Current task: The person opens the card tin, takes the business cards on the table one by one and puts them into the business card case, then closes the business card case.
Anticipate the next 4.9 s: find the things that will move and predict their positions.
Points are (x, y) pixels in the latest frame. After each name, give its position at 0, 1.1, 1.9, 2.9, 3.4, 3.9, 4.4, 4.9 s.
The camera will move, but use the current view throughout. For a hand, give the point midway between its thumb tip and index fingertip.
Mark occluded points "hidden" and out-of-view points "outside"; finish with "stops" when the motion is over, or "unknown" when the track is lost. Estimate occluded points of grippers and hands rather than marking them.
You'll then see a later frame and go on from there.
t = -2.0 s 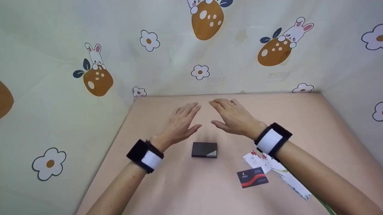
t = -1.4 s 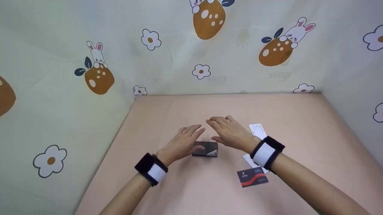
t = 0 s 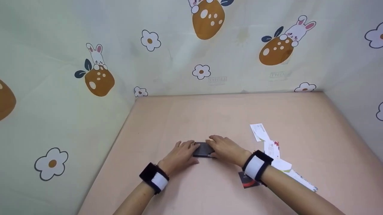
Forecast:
left hand: (196, 154) (193, 153) (193, 153) (192, 150) (193, 150) (193, 146) (193, 143) (192, 143)
right hand: (205, 150) (209, 150) (209, 149) (208, 150) (209, 147) (211, 143) (211, 137) (211, 137)

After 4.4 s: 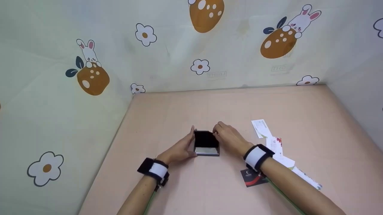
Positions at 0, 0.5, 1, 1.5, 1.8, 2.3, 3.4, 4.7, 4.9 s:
right hand: (211, 135) (212, 135) (214, 138) (221, 136) (224, 135) (231, 135) (245, 130) (257, 130) (257, 131)

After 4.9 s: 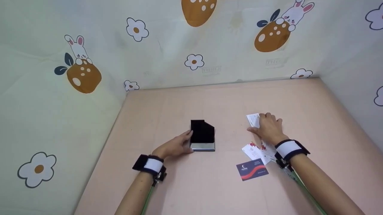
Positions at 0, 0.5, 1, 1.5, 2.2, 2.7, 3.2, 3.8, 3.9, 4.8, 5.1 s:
plain white business card: (254, 121) (252, 122) (251, 121) (249, 122) (244, 119) (235, 120) (226, 124) (218, 129) (216, 129) (205, 132) (202, 132)
right hand: (252, 125) (251, 126) (250, 124) (249, 125) (245, 123) (235, 123) (227, 126) (217, 131) (215, 131) (204, 134) (202, 134)

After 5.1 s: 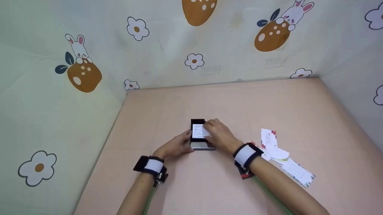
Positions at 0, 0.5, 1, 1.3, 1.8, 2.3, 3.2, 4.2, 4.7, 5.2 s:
plain white business card: (203, 131) (202, 133) (202, 134) (202, 134) (201, 136) (200, 137) (198, 140) (202, 140) stops
right hand: (202, 133) (200, 134) (201, 136) (201, 136) (203, 138) (202, 140) (200, 144) (214, 138) (224, 137) (236, 136)

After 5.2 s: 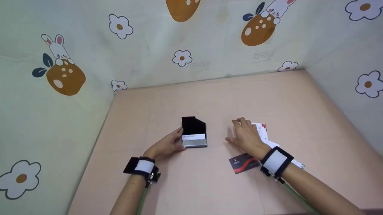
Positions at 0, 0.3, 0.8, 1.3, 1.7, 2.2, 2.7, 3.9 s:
white business card with red flowers: (261, 131) (261, 131) (261, 131) (259, 131) (260, 131) (258, 130) (258, 131) (254, 128)
right hand: (228, 131) (237, 130) (248, 131) (255, 135) (257, 136) (256, 137) (257, 137) (253, 134)

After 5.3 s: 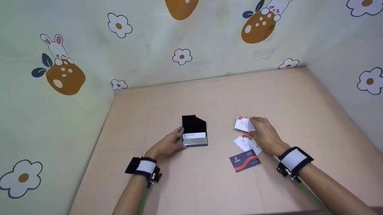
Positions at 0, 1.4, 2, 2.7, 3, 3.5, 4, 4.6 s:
white business card with red flowers: (245, 124) (224, 124) (214, 125) (204, 126) (201, 127) (195, 130) stops
right hand: (248, 128) (225, 126) (216, 127) (205, 128) (204, 128) (197, 128) (195, 130) (195, 132)

